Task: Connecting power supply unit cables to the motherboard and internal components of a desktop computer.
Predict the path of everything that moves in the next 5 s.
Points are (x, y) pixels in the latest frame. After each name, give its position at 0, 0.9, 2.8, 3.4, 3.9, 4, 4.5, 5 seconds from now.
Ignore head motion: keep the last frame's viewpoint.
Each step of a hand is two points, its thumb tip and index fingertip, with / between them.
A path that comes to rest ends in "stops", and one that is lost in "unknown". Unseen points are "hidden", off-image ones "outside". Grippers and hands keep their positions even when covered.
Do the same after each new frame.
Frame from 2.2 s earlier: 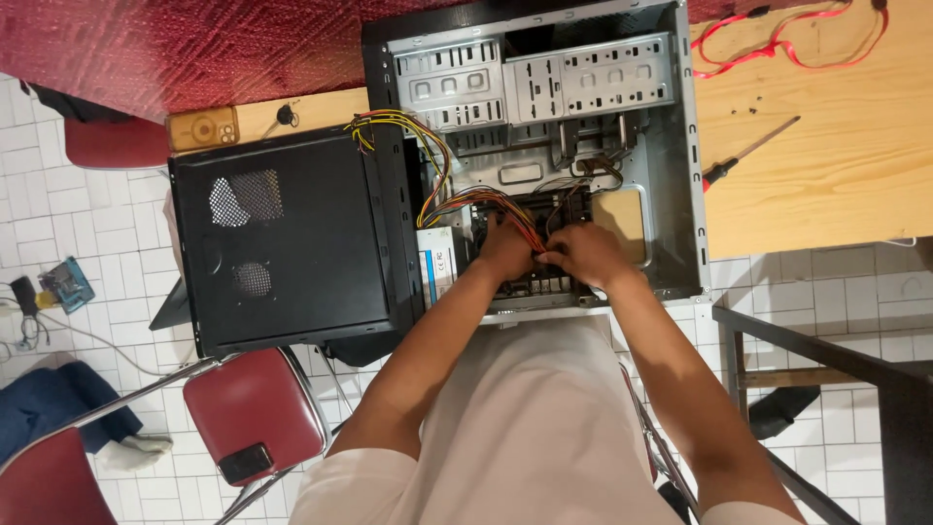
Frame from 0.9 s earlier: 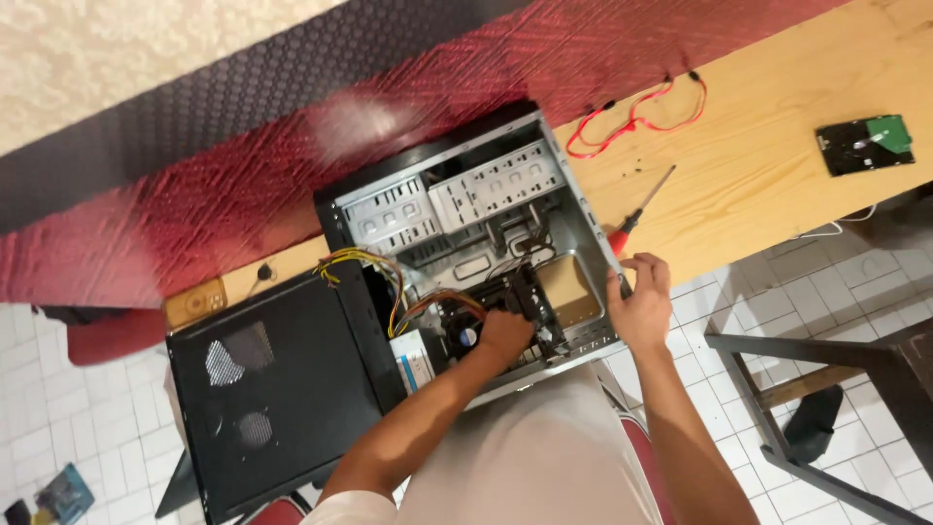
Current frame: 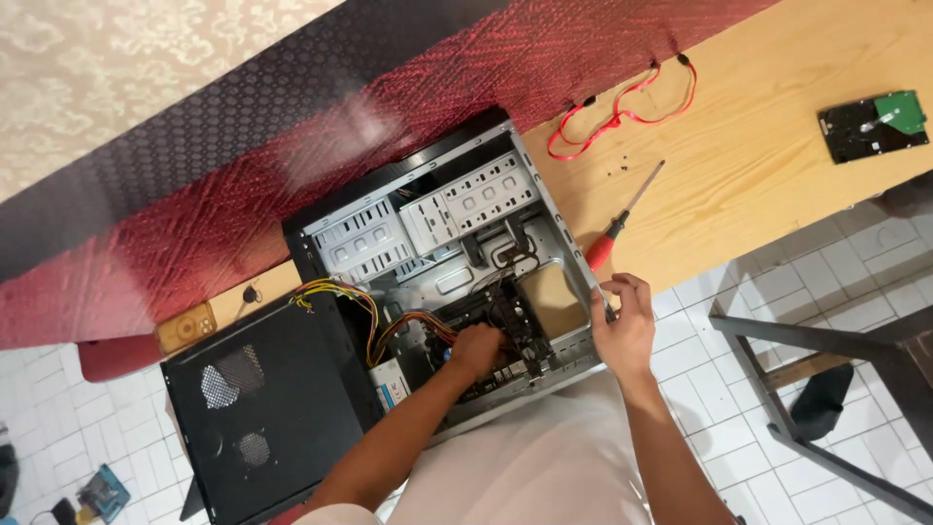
open desktop computer case: (449, 284) (482, 279) (457, 268) (457, 283) (454, 280) (452, 281) (452, 282) (463, 285)
left hand: (499, 354)/(494, 354) (497, 344)/(509, 348) (502, 322)/(498, 319) (500, 348)/(496, 341) (506, 343)/(499, 340) (501, 344)/(498, 341) (500, 346)/(498, 342) (504, 338)/(506, 337)
right hand: (598, 292)/(606, 291) (600, 284)/(615, 269) (589, 283)/(600, 268) (592, 285)/(600, 272) (590, 284)/(596, 275) (590, 284)/(597, 277) (589, 283)/(596, 276) (594, 283)/(602, 272)

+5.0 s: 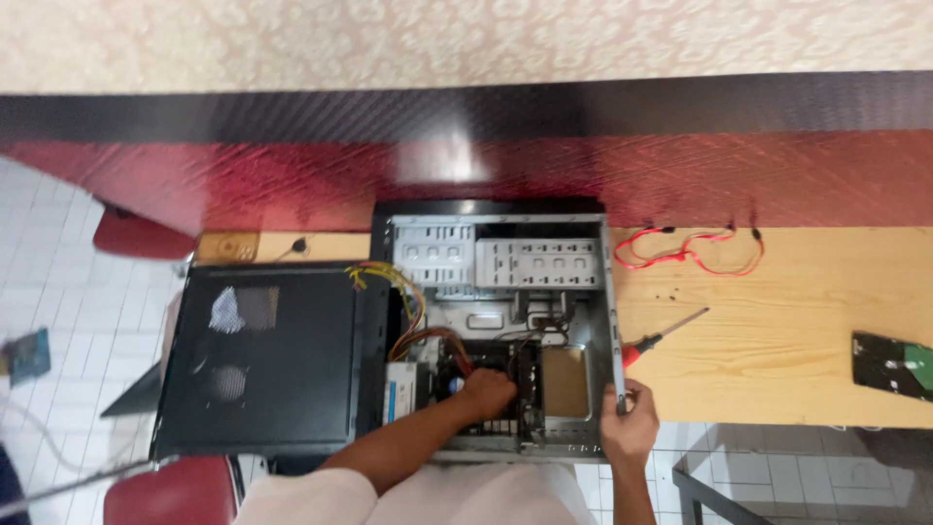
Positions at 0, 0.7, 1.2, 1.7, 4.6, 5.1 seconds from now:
open desktop computer case: (493, 332) (490, 329) (489, 334) (481, 333) (454, 344) (454, 344)
thick multicolored motherboard power cable: (445, 335) (414, 349) stops
yellow, red and black drive power cable: (389, 270) (389, 270) (391, 263) (393, 263) (348, 289) (348, 289)
left hand: (501, 397)/(502, 397) (488, 352)/(497, 348) (335, 268)/(349, 265) (362, 266)/(367, 253) unknown

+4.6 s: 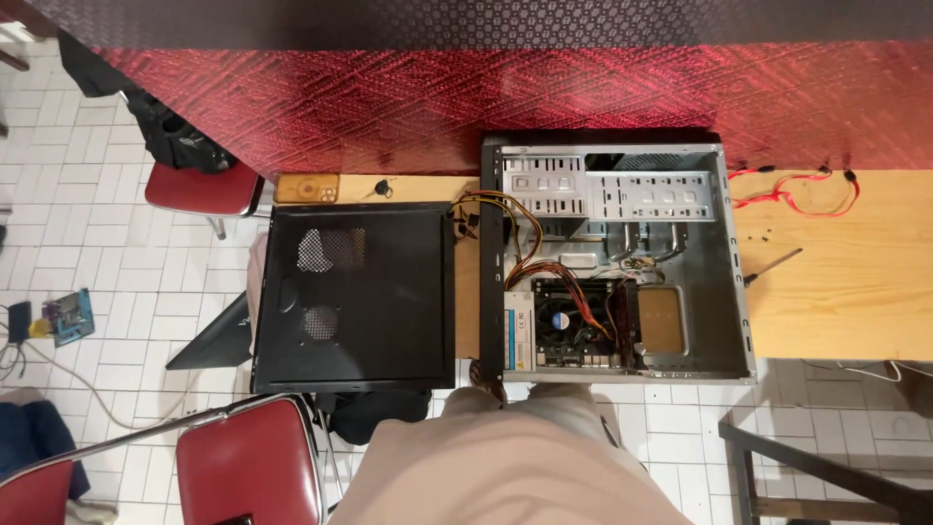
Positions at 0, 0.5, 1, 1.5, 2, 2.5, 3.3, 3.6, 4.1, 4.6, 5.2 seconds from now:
thin yellow and black CPU power cable: (515, 230) (515, 230) (515, 230) (515, 230) (506, 229) (515, 225) (499, 240) (501, 215) (562, 236) (556, 251) (550, 277)

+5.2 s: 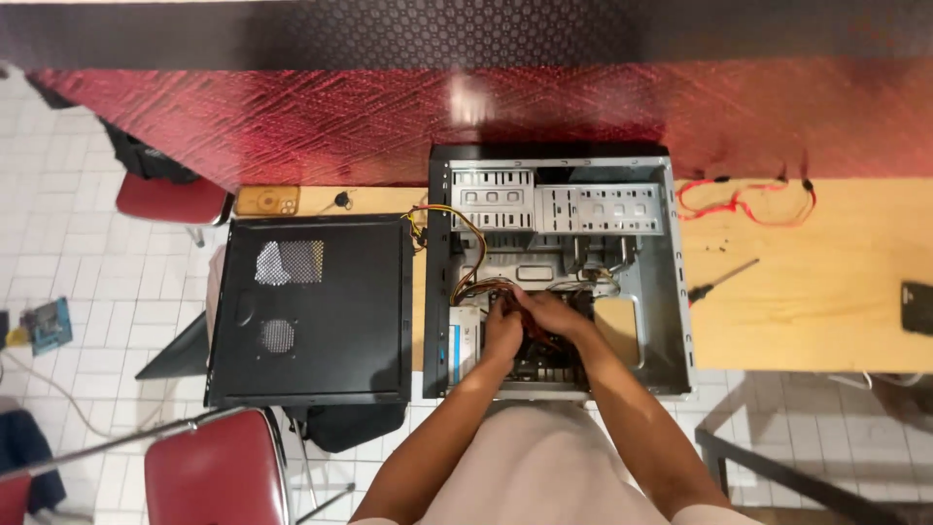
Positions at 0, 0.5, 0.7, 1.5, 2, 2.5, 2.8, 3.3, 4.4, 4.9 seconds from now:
thin yellow and black CPU power cable: (493, 290) (513, 301) (507, 307) (482, 307) (538, 293) (545, 263) (545, 258) (544, 275) (505, 316) (503, 316)
left hand: (519, 307)/(506, 294) (537, 334)/(524, 326) (515, 331)/(511, 332) (507, 326)/(504, 327) (520, 294)/(510, 271) (547, 366)/(545, 335) (550, 355)/(549, 342) (540, 348)/(542, 343) (531, 363)/(534, 349) (533, 365)/(529, 354)
right hand: (513, 287)/(514, 317) (517, 289)/(524, 277) (521, 292)/(528, 277) (521, 333)/(511, 326) (552, 339)/(549, 338) (563, 331)/(562, 342) (559, 333)/(562, 344) (564, 339)/(564, 333) (554, 352)/(564, 353) (555, 348)/(564, 357)

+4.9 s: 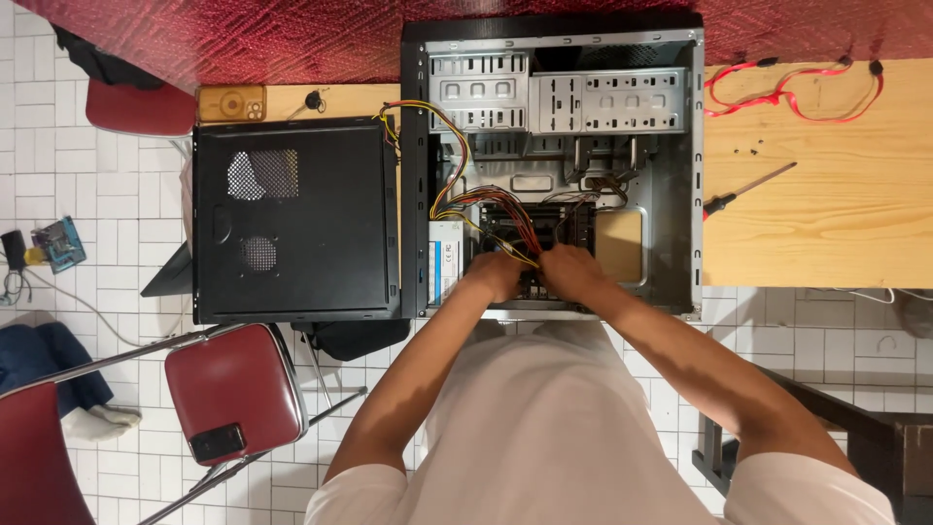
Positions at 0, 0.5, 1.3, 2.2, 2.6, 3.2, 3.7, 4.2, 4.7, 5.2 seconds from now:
yellow, red and black drive power cable: (429, 106) (429, 106) (429, 106) (429, 106) (429, 106) (425, 102) (371, 109) (311, 124) (486, 219) (509, 226)
thin yellow and black CPU power cable: (493, 235) (496, 230) (487, 248) (472, 235) (481, 261) stops
left hand: (524, 288)/(521, 276) (523, 290)/(523, 275) (527, 287)/(525, 272) (525, 302)/(504, 307) (394, 263)/(402, 277) (403, 148)/(389, 122) (327, 131)/(312, 116) (197, 132)/(210, 115) (524, 307)/(502, 307) (521, 251)/(519, 236)
right hand: (548, 270)/(558, 280) (543, 271)/(550, 278) (548, 268)/(550, 277) (542, 272)/(541, 278) (541, 268)/(538, 268) (532, 276)/(543, 263) (541, 276)/(543, 273) (539, 270)/(536, 275) (573, 262)/(545, 236) (570, 254)/(559, 229)

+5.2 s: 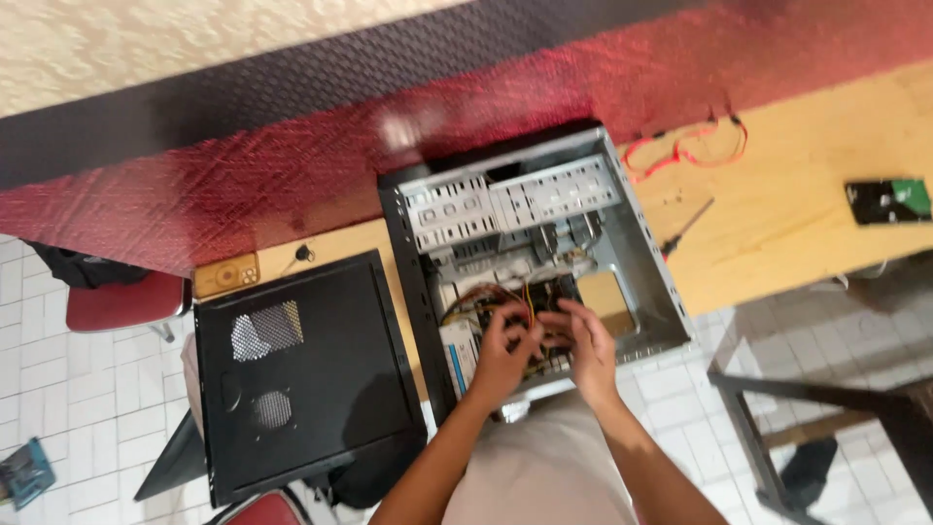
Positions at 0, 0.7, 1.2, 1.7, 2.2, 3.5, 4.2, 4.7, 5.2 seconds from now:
yellow, red and black drive power cable: (525, 306) (558, 281) (547, 282) stops
left hand: (539, 325)/(531, 313) (543, 265)/(553, 268) (495, 254)/(522, 260) (516, 267)/(521, 259) (524, 267)/(527, 259) (532, 271)/(531, 262) stops
right hand: (580, 315)/(562, 298) (571, 264)/(574, 264) (581, 271)/(582, 268) (591, 256)/(587, 254) (589, 258)/(589, 254) (584, 257)/(587, 261) (584, 274)/(589, 267) (587, 257)/(590, 252) (584, 265)/(586, 261)

